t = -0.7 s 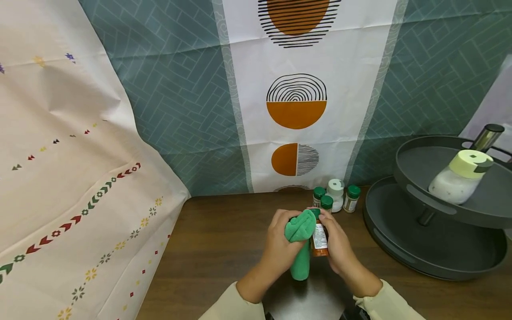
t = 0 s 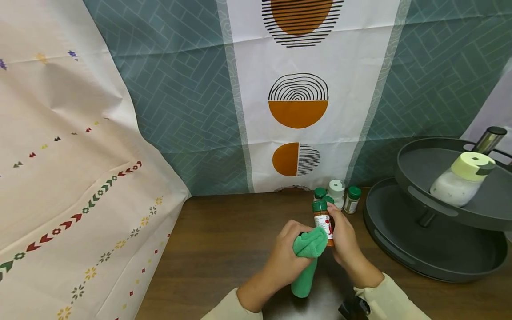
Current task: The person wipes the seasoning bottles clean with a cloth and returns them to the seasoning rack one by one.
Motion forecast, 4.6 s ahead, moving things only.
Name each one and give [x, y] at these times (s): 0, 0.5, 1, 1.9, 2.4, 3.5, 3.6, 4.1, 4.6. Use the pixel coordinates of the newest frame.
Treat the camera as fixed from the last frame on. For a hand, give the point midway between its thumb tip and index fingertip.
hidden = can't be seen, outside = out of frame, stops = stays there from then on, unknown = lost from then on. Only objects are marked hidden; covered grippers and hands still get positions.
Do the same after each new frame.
green cloth: [307, 258] [298, 244] [308, 258] [310, 259] [297, 241] [298, 242] [299, 244] [307, 259] [301, 244]
green-capped bottle of red seasoning: [323, 224] [318, 235] [323, 222] [324, 222] [316, 235] [317, 236] [318, 234] [323, 225] [319, 232]
left hand: [314, 242] [304, 226] [315, 241] [317, 242] [301, 222] [300, 221] [303, 223] [313, 239] [304, 221]
right hand: [324, 204] [310, 211] [321, 204] [324, 202] [312, 213] [312, 213] [313, 211] [323, 203] [315, 210]

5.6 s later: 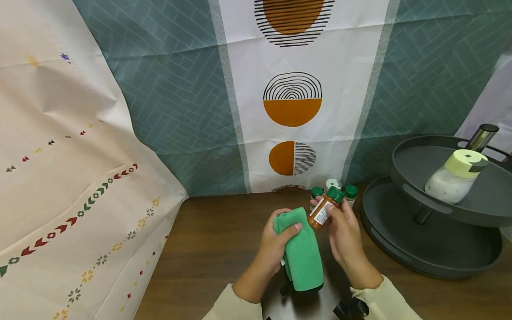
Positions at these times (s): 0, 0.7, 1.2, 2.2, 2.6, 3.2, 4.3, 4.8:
green cloth: [302, 250] [294, 248] [294, 251] [293, 251] [294, 249] [294, 250] [286, 241] [278, 247]
green-capped bottle of red seasoning: [325, 208] [321, 207] [322, 206] [322, 207] [321, 208] [321, 207] [338, 202] [362, 206]
left hand: [295, 218] [293, 217] [296, 221] [295, 221] [293, 219] [293, 219] [280, 213] [272, 224]
right hand: [326, 196] [318, 203] [318, 202] [319, 203] [318, 203] [319, 203] [332, 198] [354, 203]

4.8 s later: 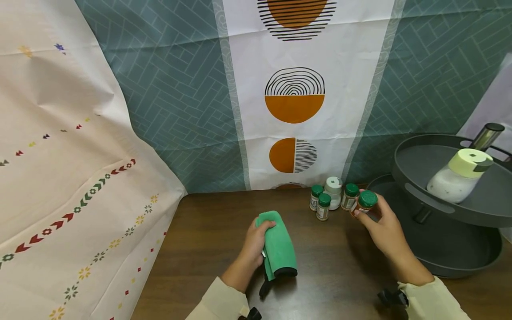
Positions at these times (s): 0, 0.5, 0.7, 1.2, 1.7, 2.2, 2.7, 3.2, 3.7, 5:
green-capped bottle of red seasoning: [363, 204] [385, 209] [389, 213] [393, 219] stops
green-capped bottle of beige seasoning: [323, 207] [323, 207] [323, 207] [323, 207] [323, 207] [323, 207] [323, 207] [323, 207] [322, 209] [312, 228]
left hand: [272, 222] [270, 228] [271, 228] [272, 230] [272, 230] [272, 229] [272, 230] [271, 230] [272, 229] [291, 230]
right hand: [355, 201] [381, 208] [391, 212] [394, 216] [398, 206] [373, 205] [344, 204] [325, 205] [322, 204] [300, 228]

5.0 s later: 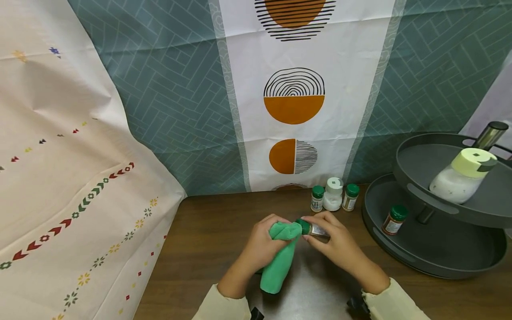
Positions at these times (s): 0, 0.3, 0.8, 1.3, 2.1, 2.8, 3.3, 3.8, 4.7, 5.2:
green cloth: [280, 255] [278, 253] [279, 255] [278, 256] [279, 257] [282, 243] [300, 258] [300, 259] [304, 267] [294, 254]
green-capped bottle of beige seasoning: [313, 229] [310, 231] [314, 226] [312, 234] [312, 232] [309, 241] [320, 233] [319, 232] [324, 229] [316, 238]
left hand: [292, 232] [288, 229] [291, 232] [291, 232] [292, 234] [287, 221] [307, 240] [308, 239] [313, 247] [300, 230]
right hand: [301, 229] [300, 233] [304, 228] [301, 235] [302, 233] [304, 228] [316, 217] [316, 217] [321, 214] [310, 221]

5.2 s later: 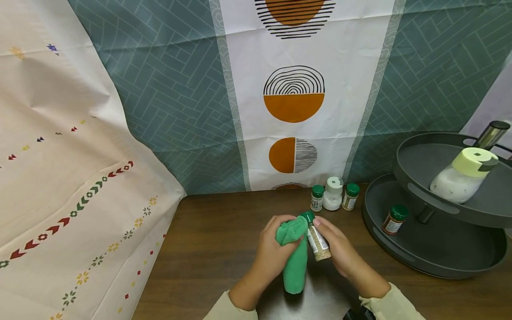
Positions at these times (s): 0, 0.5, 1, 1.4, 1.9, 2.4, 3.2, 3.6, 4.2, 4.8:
green cloth: [294, 252] [306, 271] [294, 252] [304, 267] [297, 258] [299, 260] [291, 251] [302, 267] [305, 264] [298, 257]
green-capped bottle of beige seasoning: [316, 236] [323, 228] [316, 237] [322, 230] [317, 235] [319, 233] [315, 239] [318, 229] [326, 216] [324, 215]
left hand: [300, 229] [317, 251] [299, 227] [314, 248] [305, 235] [308, 239] [296, 226] [314, 246] [310, 240] [296, 225]
right hand: [310, 220] [321, 213] [308, 220] [316, 214] [310, 217] [313, 217] [307, 222] [311, 216] [330, 207] [322, 210]

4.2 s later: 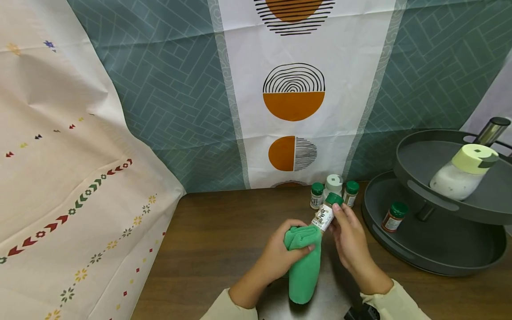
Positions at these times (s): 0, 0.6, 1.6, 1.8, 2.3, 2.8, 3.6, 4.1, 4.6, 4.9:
green cloth: [304, 262] [298, 254] [297, 262] [295, 257] [295, 259] [295, 259] [294, 259] [291, 252] [282, 254] [279, 257]
green-capped bottle of beige seasoning: [326, 213] [323, 212] [324, 210] [322, 213] [324, 211] [322, 213] [322, 212] [324, 211] [353, 209] [369, 211]
left hand: [309, 237] [295, 223] [302, 230] [297, 225] [299, 229] [299, 228] [298, 228] [289, 222] [282, 226] [278, 231]
right hand: [330, 204] [321, 208] [325, 206] [323, 206] [325, 206] [322, 208] [322, 207] [323, 204] [349, 203] [365, 209]

